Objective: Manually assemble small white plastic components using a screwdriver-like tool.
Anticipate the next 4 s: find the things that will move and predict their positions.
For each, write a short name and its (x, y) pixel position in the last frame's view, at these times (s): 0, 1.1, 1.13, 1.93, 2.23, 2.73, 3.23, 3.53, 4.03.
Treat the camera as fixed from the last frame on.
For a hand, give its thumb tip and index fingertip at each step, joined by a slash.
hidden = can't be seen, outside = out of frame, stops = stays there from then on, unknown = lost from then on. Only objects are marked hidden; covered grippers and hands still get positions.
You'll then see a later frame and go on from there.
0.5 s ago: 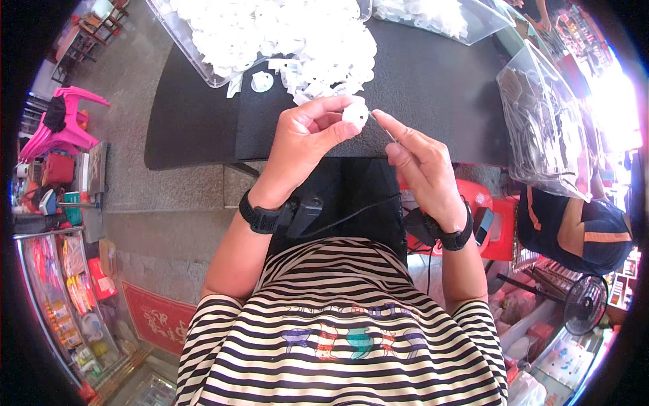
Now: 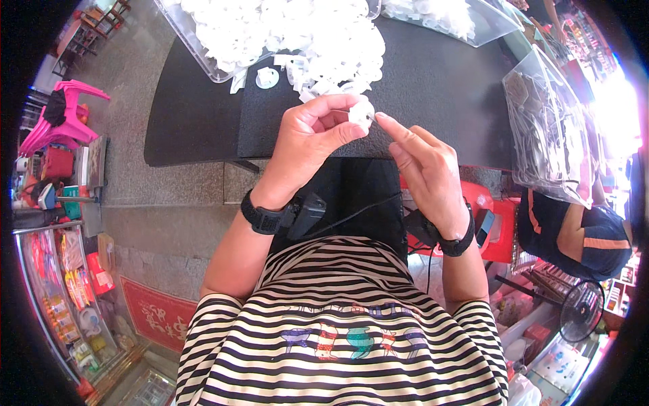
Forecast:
small white plastic component: (361, 114) (366, 131) (368, 128) (360, 118) (360, 119) (360, 117) (360, 122) stops
left hand: (359, 129)/(359, 100) (370, 142)/(373, 120) (369, 140)/(372, 118) (358, 132)/(363, 102) (360, 134)/(365, 104) (359, 134)/(364, 105) (363, 141)/(367, 111) stops
right hand: (395, 150)/(382, 117) (412, 153)/(388, 125) (413, 152)/(392, 124) (408, 156)/(386, 125) (405, 161)/(382, 127) (409, 164)/(389, 129) (406, 163)/(381, 129) (405, 166)/(380, 132) (397, 166)/(374, 131)

